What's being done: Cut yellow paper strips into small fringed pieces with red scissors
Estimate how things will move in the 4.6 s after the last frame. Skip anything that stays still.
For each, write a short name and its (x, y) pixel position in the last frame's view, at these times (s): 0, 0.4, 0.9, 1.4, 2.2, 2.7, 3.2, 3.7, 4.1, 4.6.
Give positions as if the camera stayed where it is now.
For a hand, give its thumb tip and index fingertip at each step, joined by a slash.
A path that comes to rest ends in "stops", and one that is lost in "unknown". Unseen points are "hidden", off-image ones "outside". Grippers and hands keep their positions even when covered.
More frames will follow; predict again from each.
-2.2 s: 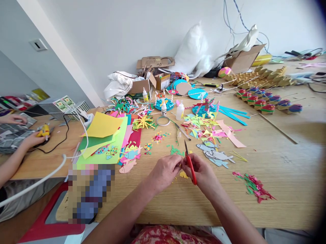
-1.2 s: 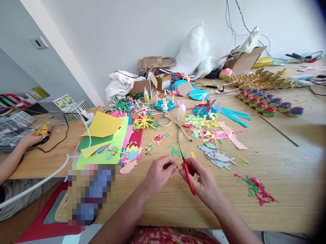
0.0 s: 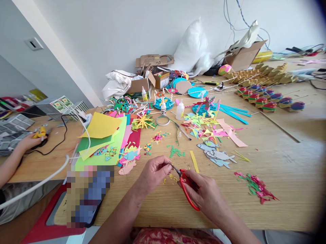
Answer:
red scissors: (185, 183) (186, 185) (186, 187) (185, 188) (185, 188) (185, 191) (174, 173) (182, 168) (182, 167) (184, 180)
small yellow paper piece: (171, 165) (170, 166) (168, 168) (169, 168) (168, 169) (165, 168) (168, 169) (171, 169) (172, 169) (169, 167)
left hand: (172, 167)/(171, 172) (171, 168)/(170, 173) (169, 170)/(168, 175) (169, 170)/(168, 173) (168, 171)/(168, 172) (162, 171)/(164, 172) (167, 174)/(171, 177) (170, 170)/(171, 176) (170, 172)/(174, 175) (169, 168)/(169, 173)
right hand: (181, 180)/(181, 183) (182, 182)/(181, 182) (183, 184)/(186, 189) (181, 185)/(180, 184) (180, 185)/(184, 189) (176, 186)/(182, 193) (172, 173)/(173, 174) (171, 170)/(176, 168) (174, 169)/(177, 168) (176, 175)/(181, 179)

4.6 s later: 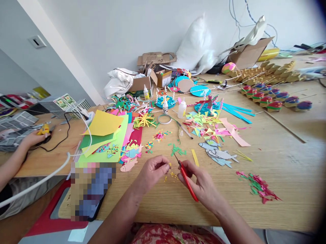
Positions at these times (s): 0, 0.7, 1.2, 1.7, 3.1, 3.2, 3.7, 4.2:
red scissors: (185, 178) (184, 183) (184, 184) (184, 185) (205, 184) (214, 181) (214, 184) (211, 181)
small yellow paper piece: (170, 165) (168, 164) (167, 165) (166, 165) (149, 144) hidden hidden hidden
left hand: (170, 166)/(170, 170) (169, 166)/(169, 170) (169, 168)/(167, 171) (166, 167)/(166, 169) (147, 144)/(149, 146) (158, 150)/(160, 153) (189, 178)/(189, 177) (188, 173)/(189, 177)
right hand: (178, 173)/(182, 177) (179, 180)/(182, 187) (179, 180)/(186, 189) (178, 182)/(187, 191) (198, 180)/(199, 185) (206, 175)/(208, 185) (203, 179)/(208, 187) (201, 177)/(206, 185)

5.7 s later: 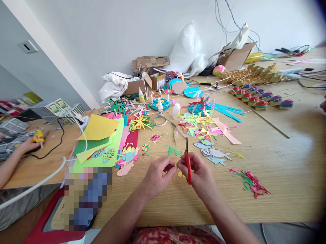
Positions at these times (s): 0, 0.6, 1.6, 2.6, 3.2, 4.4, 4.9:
red scissors: (188, 163) (186, 166) (183, 182) (183, 186) (183, 187) (177, 166) (178, 170)
small yellow paper piece: (176, 165) (174, 166) (169, 166) (166, 167) (162, 166) (169, 169) (167, 165)
left hand: (175, 168)/(175, 171) (175, 167)/(175, 172) (172, 167)/(170, 172) (165, 168)/(165, 171) (159, 167)/(160, 169) (166, 170)/(169, 174) (166, 166)/(167, 170)
right hand: (176, 165)/(181, 162) (176, 166)/(180, 166) (178, 179)/(181, 185) (178, 183)/(183, 191) (177, 182)/(182, 190) (172, 169)/(173, 169) (172, 169)/(176, 171)

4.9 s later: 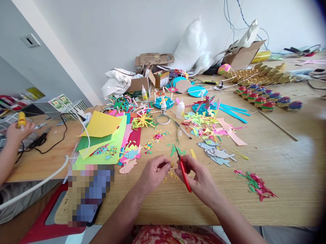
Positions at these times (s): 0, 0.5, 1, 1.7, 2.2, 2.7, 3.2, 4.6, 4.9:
red scissors: (183, 169) (184, 182) (184, 182) (184, 183) (184, 184) (184, 185) (184, 189) (186, 158) (184, 161)
small yellow paper piece: (172, 164) (170, 161) (171, 164) (170, 164) (168, 165) (167, 166) (162, 165) hidden hidden
left hand: (170, 165)/(171, 170) (170, 163)/(170, 165) (172, 164)/(173, 166) (171, 165)/(172, 167) (169, 165)/(169, 166) (166, 165)/(166, 166) (162, 164)/(160, 164) (170, 161)/(173, 164) (172, 164)/(174, 169)
right hand: (176, 169)/(180, 171) (178, 177)/(181, 184) (177, 177)/(180, 185) (178, 178)/(182, 187) (179, 180)/(183, 189) (179, 182)/(186, 192) (177, 184)/(182, 192) (174, 161)/(179, 158) (173, 161)/(178, 159)

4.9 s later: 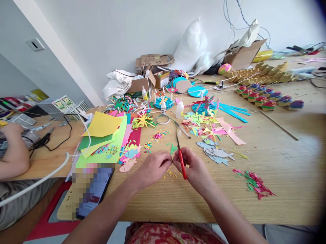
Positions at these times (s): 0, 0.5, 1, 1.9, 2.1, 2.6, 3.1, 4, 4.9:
red scissors: (181, 159) (181, 178) (181, 178) (182, 179) (182, 180) (181, 182) (182, 183) (181, 184) (178, 164)
small yellow paper piece: (172, 161) (167, 157) (166, 158) (166, 160) (166, 160) (164, 161) (164, 162) (163, 165) (167, 168)
left hand: (170, 162)/(172, 167) (168, 157)/(167, 162) (168, 160)/(167, 164) (167, 162)/(166, 166) (167, 163)/(165, 167) (164, 163)/(163, 167) (164, 165)/(162, 169) (161, 167)/(160, 170) (162, 168)/(166, 171)
right hand: (171, 159)/(176, 158) (176, 173)/(180, 181) (175, 174)/(178, 181) (178, 176)/(179, 178) (179, 177)/(179, 179) (176, 177)/(182, 185) (176, 179)/(182, 187) (176, 182)/(182, 190) (169, 169)/(172, 165)

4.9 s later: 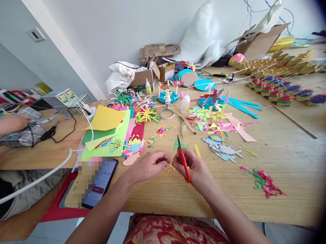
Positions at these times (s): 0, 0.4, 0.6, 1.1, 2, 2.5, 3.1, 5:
red scissors: (183, 160) (186, 159) (185, 159) (183, 166) (182, 175) (182, 175) (186, 180) (192, 178)
small yellow paper piece: (171, 163) (173, 162) (172, 162) (172, 164) (168, 156) (168, 156) (168, 162) (149, 138)
left hand: (166, 164)/(170, 167) (171, 163)/(170, 166) (170, 164)/(169, 167) (171, 161)/(170, 166) (169, 156)/(167, 161) (168, 158)/(167, 163) (168, 164)/(166, 168) (147, 139)/(147, 144)
right hand: (173, 164)/(177, 161) (174, 163)/(179, 159) (174, 162)/(178, 160) (175, 164)/(180, 167) (178, 172)/(179, 177) (179, 173)/(179, 176) (181, 176)/(183, 180) (189, 173)/(190, 180)

